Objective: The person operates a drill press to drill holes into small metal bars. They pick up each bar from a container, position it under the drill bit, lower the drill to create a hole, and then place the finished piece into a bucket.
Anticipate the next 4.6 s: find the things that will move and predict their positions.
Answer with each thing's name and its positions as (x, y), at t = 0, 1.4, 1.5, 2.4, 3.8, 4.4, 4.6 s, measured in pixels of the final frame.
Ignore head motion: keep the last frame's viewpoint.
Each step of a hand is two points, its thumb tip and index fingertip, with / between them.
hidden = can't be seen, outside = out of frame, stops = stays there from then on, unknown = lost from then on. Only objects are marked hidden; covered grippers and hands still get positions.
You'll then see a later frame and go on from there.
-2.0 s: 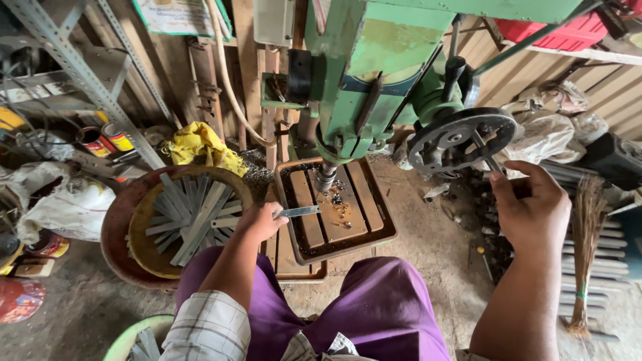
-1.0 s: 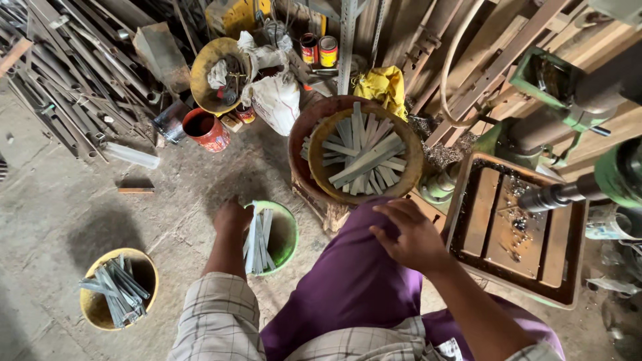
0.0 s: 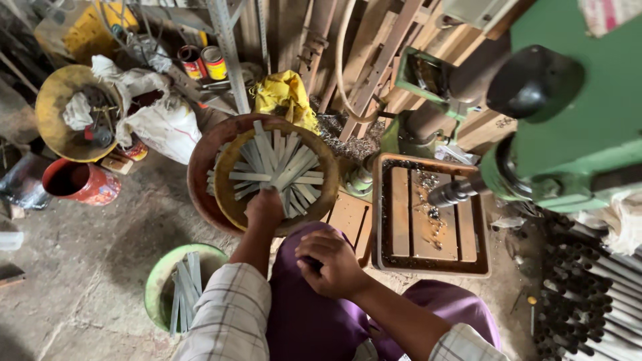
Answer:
flat grey metal bar: (281, 180) (330, 162) (352, 171) (381, 211) stops
left hand: (276, 195)/(273, 196) (310, 191)/(302, 176) (332, 194)/(329, 175) (367, 215)/(370, 205) stops
right hand: (303, 264)/(302, 258) (356, 281)/(353, 268) (373, 277)/(371, 266) outside (617, 264)/(610, 275) (606, 252)/(593, 265) (616, 251)/(599, 262)

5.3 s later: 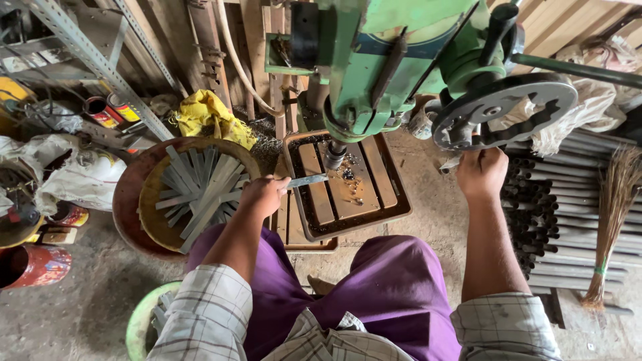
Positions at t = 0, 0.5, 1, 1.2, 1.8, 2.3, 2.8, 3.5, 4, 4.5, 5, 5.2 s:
flat grey metal bar: (296, 183) (296, 183) (296, 183) (295, 184) (294, 190) (250, 181) (232, 146) (297, 184) stops
left hand: (282, 190)/(287, 178) (282, 190)/(289, 179) (280, 190)/(288, 178) (278, 190)/(287, 176) (284, 197)/(285, 194) (248, 183)/(246, 188) (241, 161)/(246, 160) (293, 192)/(292, 179) stops
right hand: (474, 134)/(464, 158) (474, 138)/(461, 160) (471, 138)/(458, 161) (467, 138)/(456, 155) (480, 152)/(488, 169) (471, 153)/(478, 164) (469, 155)/(481, 168) (467, 155)/(483, 173) (467, 156)/(479, 173) (468, 157)/(480, 175) (467, 155)/(477, 171) (466, 150)/(472, 166)

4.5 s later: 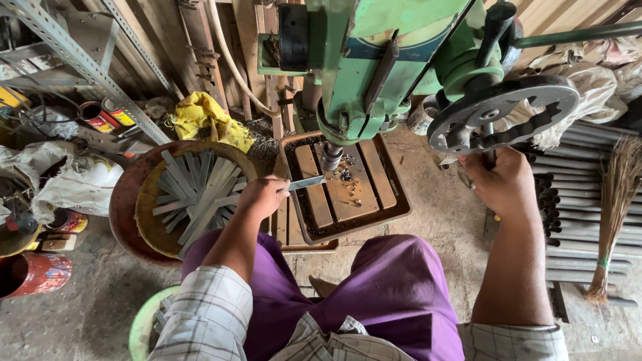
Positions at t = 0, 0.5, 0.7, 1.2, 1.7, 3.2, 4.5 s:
flat grey metal bar: (296, 185) (297, 185) (298, 185) (293, 186) (291, 186) (293, 184) (172, 246)
left hand: (287, 193)/(288, 184) (288, 193)/(288, 185) (288, 194)/(288, 185) (286, 194)/(286, 184) (286, 195)/(284, 187) (284, 191)/(284, 185) (174, 260)/(159, 255)
right hand: (466, 157)/(479, 174) (464, 155)/(475, 171) (464, 150)/(470, 166) (466, 142)/(465, 154) (467, 143)/(464, 155) (492, 152)/(489, 159) (281, 223)/(279, 212)

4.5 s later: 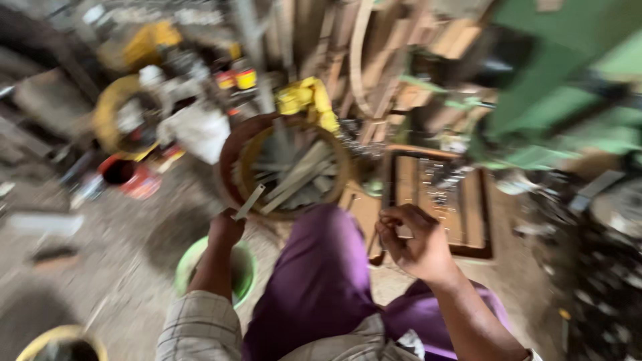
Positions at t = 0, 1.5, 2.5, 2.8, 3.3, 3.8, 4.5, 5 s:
flat grey metal bar: hidden (346, 165) (383, 198) (383, 196) stops
drill press feed handle with black wheel: hidden outside outside outside outside (635, 203) (610, 189) (608, 187)
left hand: (245, 217)/(234, 207) (333, 174)/(334, 166) (369, 199)/(376, 191) stops
right hand: (383, 223)/(386, 213) (440, 212)/(469, 190) outside outside (611, 251)/(604, 250) (583, 227)/(587, 247) (588, 221)/(591, 235) (589, 219)/(590, 227)

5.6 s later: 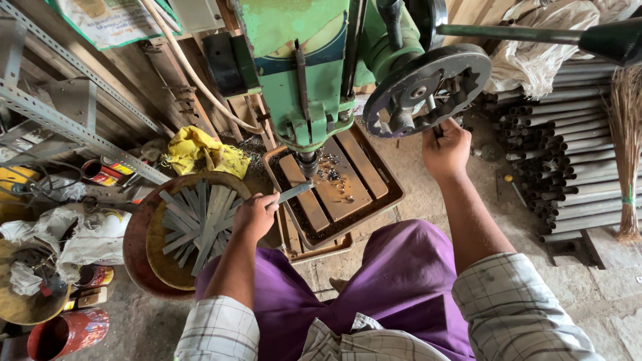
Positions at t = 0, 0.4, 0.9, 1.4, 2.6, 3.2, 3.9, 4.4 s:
flat grey metal bar: (286, 195) (286, 195) (288, 227) (248, 191) (282, 198) stops
drill press feed handle with black wheel: (425, 91) (433, 90) (428, 90) (431, 87) (439, 94) stops
left hand: (275, 204)/(277, 195) (274, 206)/(276, 196) (275, 226)/(284, 223) (245, 198)/(254, 187) (272, 208)/(270, 201) (276, 208)/(275, 198) stops
right hand: (426, 122)/(430, 125) (421, 122)/(420, 114) (444, 142)/(455, 143) (441, 142)/(451, 147) (437, 144)/(446, 146) (435, 143)/(443, 145) stops

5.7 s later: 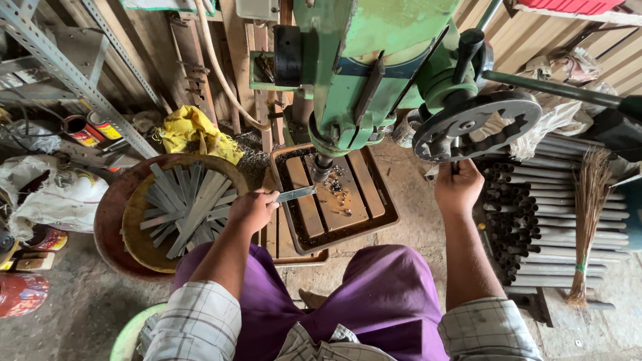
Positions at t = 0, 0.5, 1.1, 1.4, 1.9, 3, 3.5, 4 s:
flat grey metal bar: (287, 196) (287, 196) (286, 197) (276, 213) (146, 273) hidden hidden hidden
flat grey metal bar: hidden hidden hidden hidden hidden (198, 195) (199, 198) (196, 170)
left hand: (276, 204)/(277, 194) (276, 203)/(277, 194) (276, 205)/(277, 194) (274, 218)/(277, 207) (151, 291)/(138, 290) (189, 217)/(190, 215) (195, 225)/(195, 228) (192, 195)/(182, 192)
right hand: (445, 156)/(448, 169) (445, 157)/(445, 162) (503, 177)/(501, 175) (529, 182)/(573, 167) (327, 216)/(327, 205) (214, 283)/(206, 273) (215, 285)/(206, 276) (227, 289)/(220, 276)

